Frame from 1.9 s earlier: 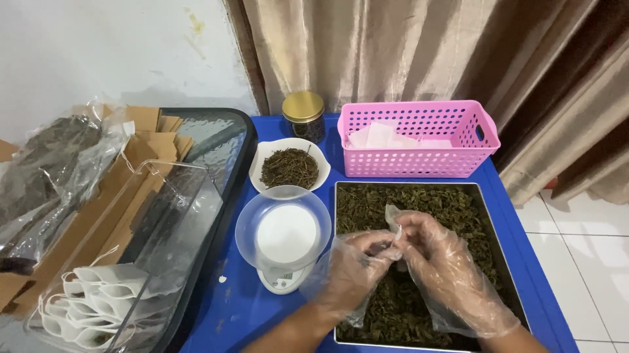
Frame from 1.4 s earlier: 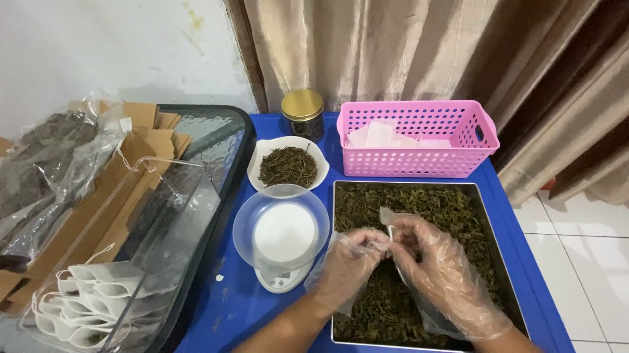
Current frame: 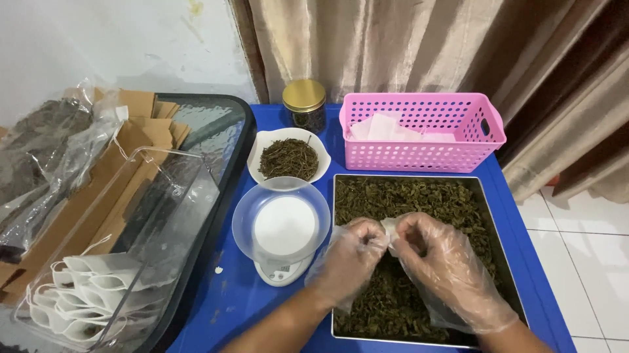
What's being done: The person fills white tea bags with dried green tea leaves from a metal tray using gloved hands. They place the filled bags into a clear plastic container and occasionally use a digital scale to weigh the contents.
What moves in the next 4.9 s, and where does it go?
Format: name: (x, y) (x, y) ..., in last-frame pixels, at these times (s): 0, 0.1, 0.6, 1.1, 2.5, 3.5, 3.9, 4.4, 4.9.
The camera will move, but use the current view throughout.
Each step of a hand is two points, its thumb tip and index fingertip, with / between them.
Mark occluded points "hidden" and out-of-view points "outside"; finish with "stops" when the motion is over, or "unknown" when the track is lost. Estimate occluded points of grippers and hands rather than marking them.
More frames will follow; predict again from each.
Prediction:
white drawstring tea bag: (389, 233) (390, 233) (385, 245) (400, 249) (370, 234) (376, 236) (384, 247) (383, 245) (374, 233)
left hand: (385, 239)/(383, 249) (385, 235)/(384, 249) (381, 242)/(382, 255) (398, 258)/(400, 233) (382, 243)/(384, 238) (389, 244)/(391, 239) (397, 256)/(400, 251) (394, 257)/(401, 248) (388, 245)/(390, 238)
right hand: (394, 241)/(396, 242) (399, 239)/(397, 239) (387, 264)/(387, 257) (393, 261)/(419, 270) (419, 319)/(401, 307) (420, 232)/(406, 219) (411, 244)/(403, 227) (407, 243)/(399, 226) (418, 260)/(402, 256)

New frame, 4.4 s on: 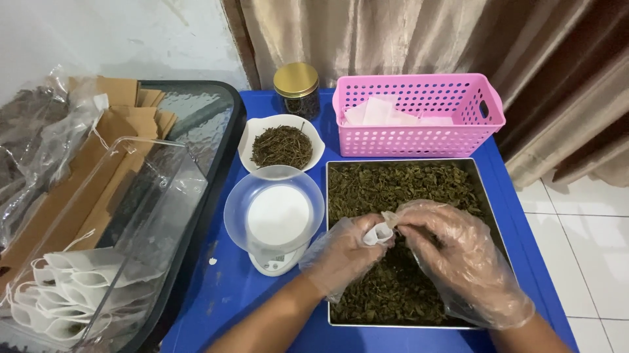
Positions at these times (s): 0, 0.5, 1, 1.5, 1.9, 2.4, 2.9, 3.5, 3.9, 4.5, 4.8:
white drawstring tea bag: (377, 234) (368, 223) (373, 228) (373, 228) (373, 228) (379, 237) (376, 229) (365, 219) (374, 228) (380, 237) (376, 235)
left hand: (389, 246)/(396, 237) (382, 235)/(385, 227) (389, 236)/(389, 233) (389, 235)/(388, 235) (386, 236)/(387, 235) (394, 246)/(403, 240) (384, 244)/(394, 227) (382, 227)/(382, 214) (386, 238)/(390, 230) (393, 250)/(400, 241) (388, 251)/(399, 239)
right hand: (401, 233)/(393, 215) (414, 249)/(398, 245) (425, 218)/(414, 207) (436, 213)/(422, 184) (407, 230)/(396, 226) (396, 234)/(385, 223) (411, 229)/(396, 222) (404, 223)/(395, 225) (410, 223)/(402, 207) (400, 238)/(387, 217) (395, 243)/(382, 217)

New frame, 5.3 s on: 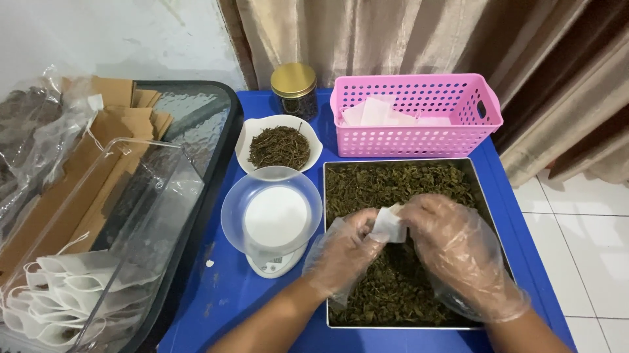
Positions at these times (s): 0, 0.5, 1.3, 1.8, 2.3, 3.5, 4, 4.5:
white drawstring tea bag: (388, 226) (375, 216) (370, 207) (375, 208) (378, 210) (393, 225) stops
left hand: (389, 235)/(394, 224) (372, 220)/(377, 211) (370, 216)/(359, 217) (376, 219)/(366, 213) (378, 223)/(365, 215) (386, 230)/(384, 228) stops
right hand: (418, 220)/(399, 212) (417, 234)/(408, 235) (416, 229)/(398, 221) (403, 248)/(389, 246) (424, 223)/(411, 209) (429, 209)/(422, 200) (416, 217)/(413, 206) (434, 210)/(431, 174)

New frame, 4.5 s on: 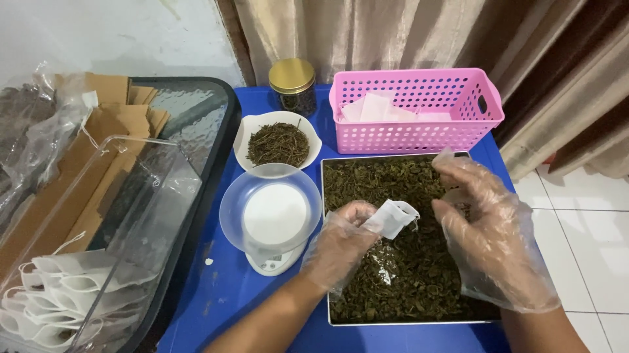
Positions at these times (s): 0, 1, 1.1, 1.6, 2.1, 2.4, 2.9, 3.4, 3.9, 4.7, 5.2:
white drawstring tea bag: (392, 219) (383, 229) (381, 231) (376, 230) (386, 222) (378, 216) (376, 216) (375, 215) (385, 224) stops
left hand: (385, 230)/(384, 224) (377, 223)/(387, 227) (376, 223)/(382, 218) (379, 226)/(384, 219) (395, 238)/(397, 225) (384, 224)/(384, 206) (378, 227)/(386, 208) (381, 223)/(385, 208) (382, 238)/(388, 220) (384, 238)/(391, 224) (392, 231)/(393, 226)
right hand: (435, 205)/(432, 169) (395, 224)/(398, 229) (389, 219)/(397, 237) (388, 237)/(382, 227) (402, 224)/(396, 212) (415, 222)/(408, 208) (425, 260)/(404, 242) (430, 213)/(417, 198) (419, 216)/(414, 207) (409, 227)/(397, 209) (393, 238)/(385, 217)

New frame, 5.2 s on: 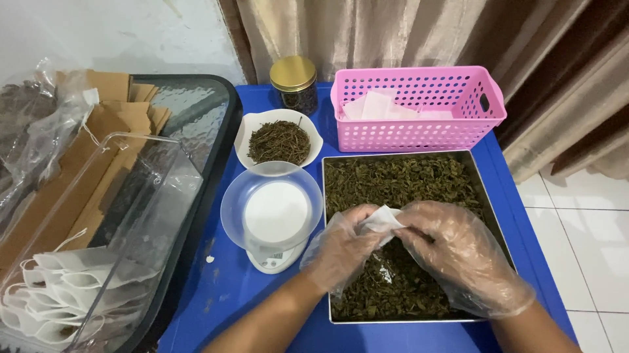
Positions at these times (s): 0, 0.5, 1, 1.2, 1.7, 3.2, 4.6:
white drawstring tea bag: (382, 222) (369, 207) (372, 211) (381, 217) (387, 225) stops
left hand: (393, 230)/(394, 224) (380, 218)/(373, 198) (381, 228)/(380, 203) (383, 233)/(389, 212) (390, 239)/(397, 220) (387, 242)/(395, 228) (390, 241)/(397, 227)
right hand: (394, 237)/(387, 216) (410, 227)/(396, 215) (411, 213)/(404, 208) (429, 202)/(415, 193) (412, 218)/(405, 204) (404, 227)/(398, 217) (409, 220)/(408, 210)

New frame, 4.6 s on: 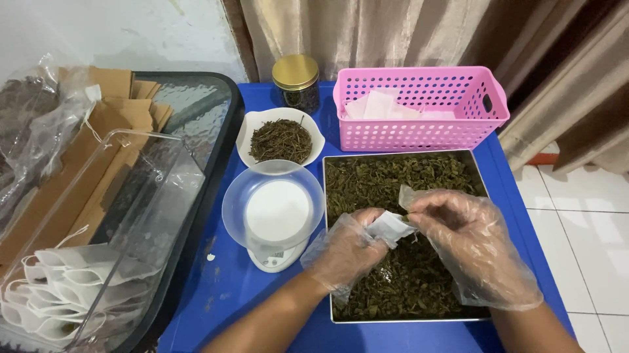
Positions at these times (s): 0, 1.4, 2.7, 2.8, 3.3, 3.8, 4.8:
right hand: (411, 220)/(410, 210) (400, 229)/(394, 217) (421, 211)/(424, 205) (417, 211)/(419, 206) (417, 216)/(410, 206) (392, 236)/(386, 221) (394, 237)/(385, 231)

